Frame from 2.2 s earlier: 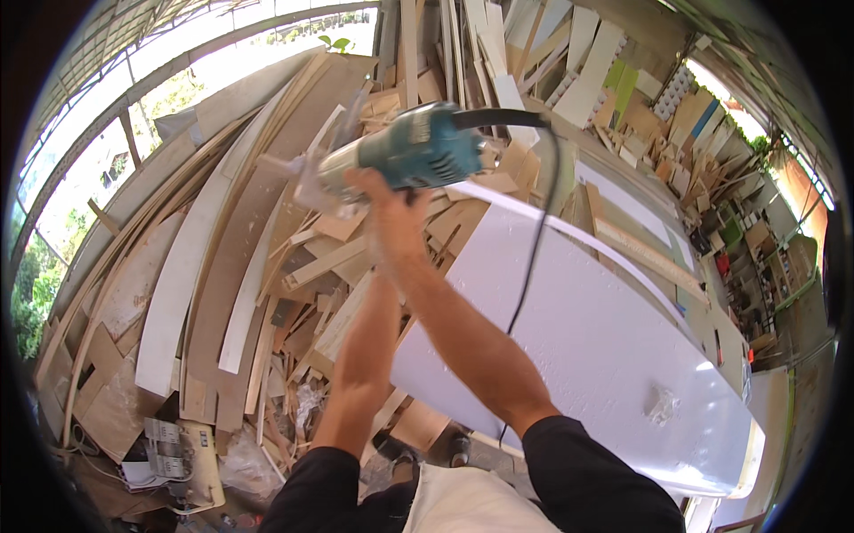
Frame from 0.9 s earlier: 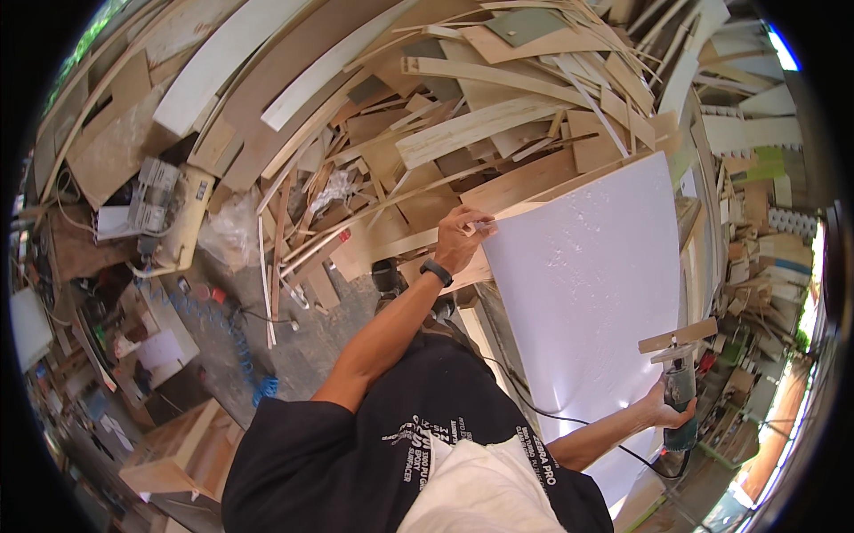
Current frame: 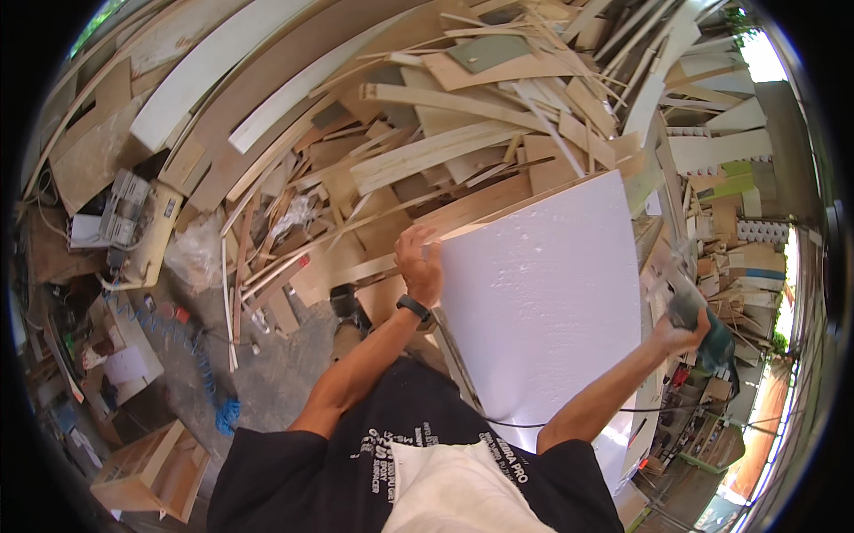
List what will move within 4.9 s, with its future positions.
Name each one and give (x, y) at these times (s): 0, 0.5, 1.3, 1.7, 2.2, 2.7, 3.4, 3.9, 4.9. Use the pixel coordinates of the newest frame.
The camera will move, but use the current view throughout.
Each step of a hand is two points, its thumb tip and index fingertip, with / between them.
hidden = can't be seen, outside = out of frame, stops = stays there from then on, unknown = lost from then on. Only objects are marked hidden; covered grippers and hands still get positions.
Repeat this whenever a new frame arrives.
teal corded trim router: (697, 324) (686, 171) (645, 149) (641, 151) (641, 152) (642, 153) (640, 152) (639, 155) (628, 157)
left hand: (441, 247)/(437, 233) (521, 219)/(510, 209) (518, 220)/(507, 209) stops
right hand: (704, 314)/(702, 294) (675, 166)/(684, 152) (637, 154)/(644, 136) (634, 157)/(640, 138) (633, 159)/(638, 140) (634, 158)/(638, 140) (631, 159)/(636, 140) (629, 158)/(634, 142) (603, 161)/(617, 157)

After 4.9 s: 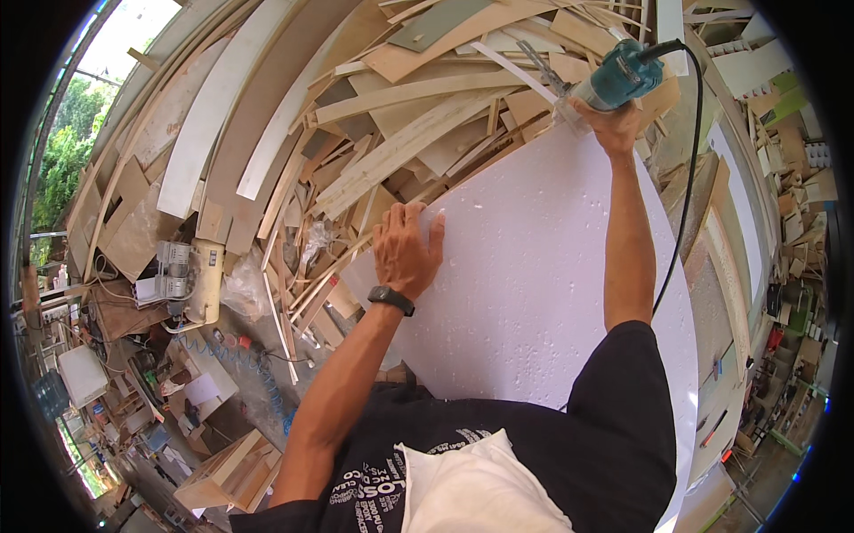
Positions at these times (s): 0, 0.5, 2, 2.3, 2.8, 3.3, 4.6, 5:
teal corded trim router: (611, 83) (625, 80) (636, 70) (634, 72) (630, 74) (608, 80) (515, 141) (482, 166)
left hand: (440, 217)/(422, 209) (439, 221)/(420, 211) (440, 217)/(420, 209) (439, 216)/(419, 208) (440, 217)/(420, 209) (439, 217)/(423, 208) (375, 267)/(367, 253) (372, 273)/(366, 260)
right hand: (573, 99)/(597, 87) (586, 93)/(612, 78) (601, 88)/(621, 74) (600, 88)/(618, 74) (594, 92)/(613, 80) (570, 102)/(592, 83) (465, 165)/(501, 139) (434, 190)/(466, 164)

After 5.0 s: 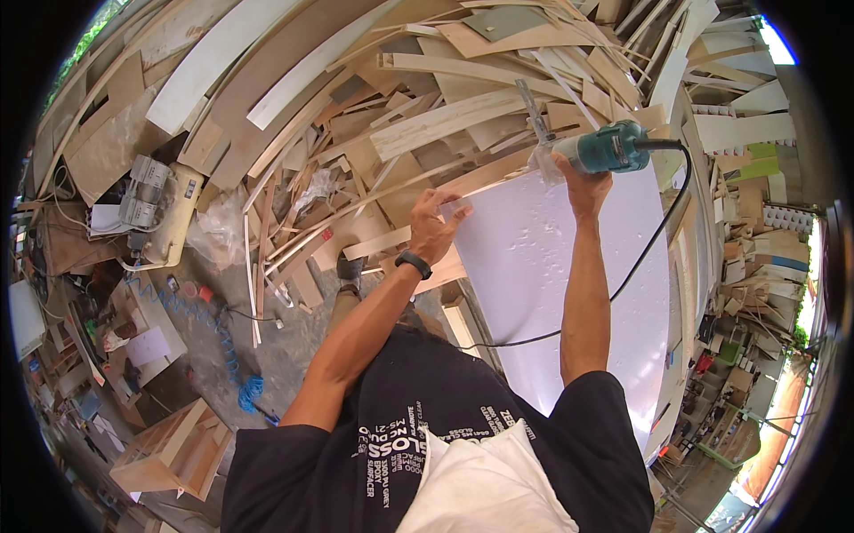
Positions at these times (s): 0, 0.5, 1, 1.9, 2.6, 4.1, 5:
teal corded trim router: (596, 151) (579, 160) (566, 164) (447, 229) (557, 453) (548, 470) (470, 505)
left hand: (470, 210)/(459, 198) (467, 214)/(457, 201) (463, 218)/(454, 201) (385, 244)/(382, 238) (549, 178)/(548, 178) (448, 187)/(454, 183) (438, 194)/(442, 182)
right hand: (557, 155)/(578, 145) (533, 164)/(559, 151) (517, 168)/(545, 154) (411, 220)/(450, 189) (540, 416)/(573, 430) (541, 435)/(550, 447) (480, 470)/(482, 479)

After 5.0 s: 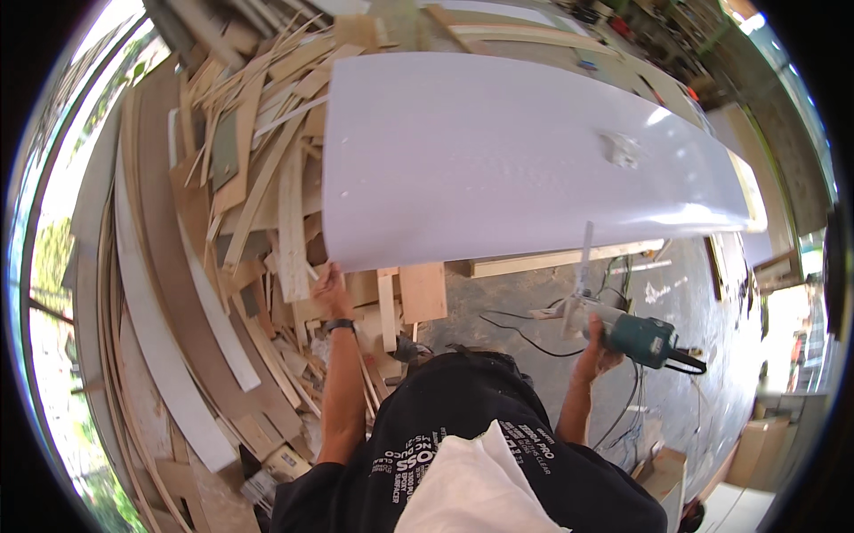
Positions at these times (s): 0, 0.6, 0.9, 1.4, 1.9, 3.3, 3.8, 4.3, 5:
teal corded trim router: (630, 336) (652, 392) (679, 420) (692, 418) (712, 381) outside outside (630, 480) (615, 473)
left hand: (333, 267)/(326, 260) (607, 375)/(615, 357) (658, 436)/(682, 420) (671, 432)/(693, 410) (699, 396)/(710, 385) (648, 361)/(644, 354) (635, 373)/(630, 369) (646, 365)/(638, 362) (617, 416)/(611, 413)
right hand: (594, 314)/(611, 312) (610, 375)/(625, 372) (624, 396)/(635, 393) (642, 402)/(650, 400) (659, 370)/(668, 376) outside (674, 531)/outside (621, 475)/(610, 478) (607, 465)/(598, 475)

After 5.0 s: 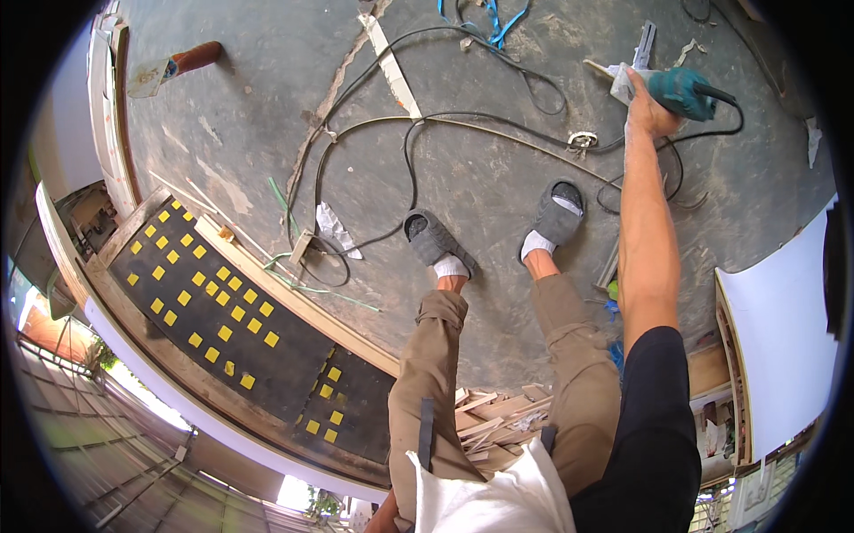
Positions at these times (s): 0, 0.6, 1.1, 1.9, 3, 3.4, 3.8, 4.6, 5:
blue air blow gun with coiled hose: (620, 309) (620, 309) (620, 309) (610, 289) (394, 481) (311, 456) (325, 468) (372, 489) (397, 501)
white cloth rag: (317, 478) (317, 478) (317, 478) (317, 478) (317, 478) (315, 479) (321, 471) (399, 489) (441, 504)
left hand: (452, 307)/(454, 304) (417, 364)/(419, 360) (337, 360)/(338, 353) (389, 431)/(384, 426) (393, 480)/(389, 477) (320, 479)/(316, 482) (327, 472)/(326, 471) (396, 488)/(397, 488) (430, 500)/(434, 501)
right hand: (634, 69)/(670, 89) (600, 142)/(636, 137) (530, 378)/(527, 379) (618, 304)/(628, 291) (406, 495)/(401, 485) (329, 472)/(327, 461) (330, 478)/(327, 471) (372, 495)/(369, 488) (396, 504)/(393, 499)

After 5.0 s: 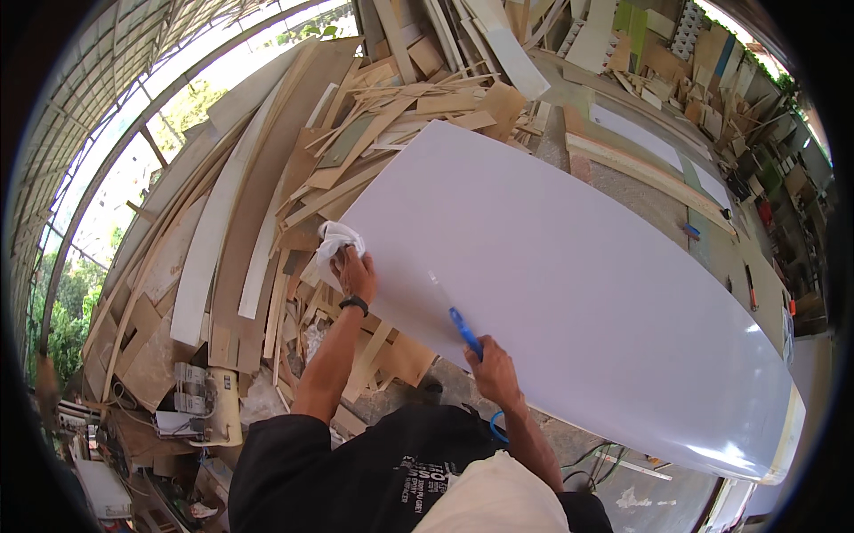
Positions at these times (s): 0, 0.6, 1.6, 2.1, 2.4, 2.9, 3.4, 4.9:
blue air blow gun with coiled hose: (466, 332) (562, 288) (607, 172) (749, 276) (743, 284) (737, 410) (655, 500) (714, 525)
white cloth rag: (338, 247) (433, 195) (557, 263) (559, 266) (575, 289) (602, 300) (672, 381) (751, 449)
left hand: (369, 255)/(356, 248) (464, 230)/(459, 211) (572, 299)/(574, 285) (568, 297)/(571, 277) (586, 319)/(586, 302) (600, 326)/(598, 317) (650, 424)/(655, 414) (729, 468)/(743, 457)
right hand: (470, 348)/(480, 348) (556, 304)/(562, 316) (610, 182)/(614, 197) (751, 289)/(750, 289) (751, 298)/(750, 306) (741, 420)/(736, 427) (650, 510)/(646, 513) (712, 527)/(706, 528)

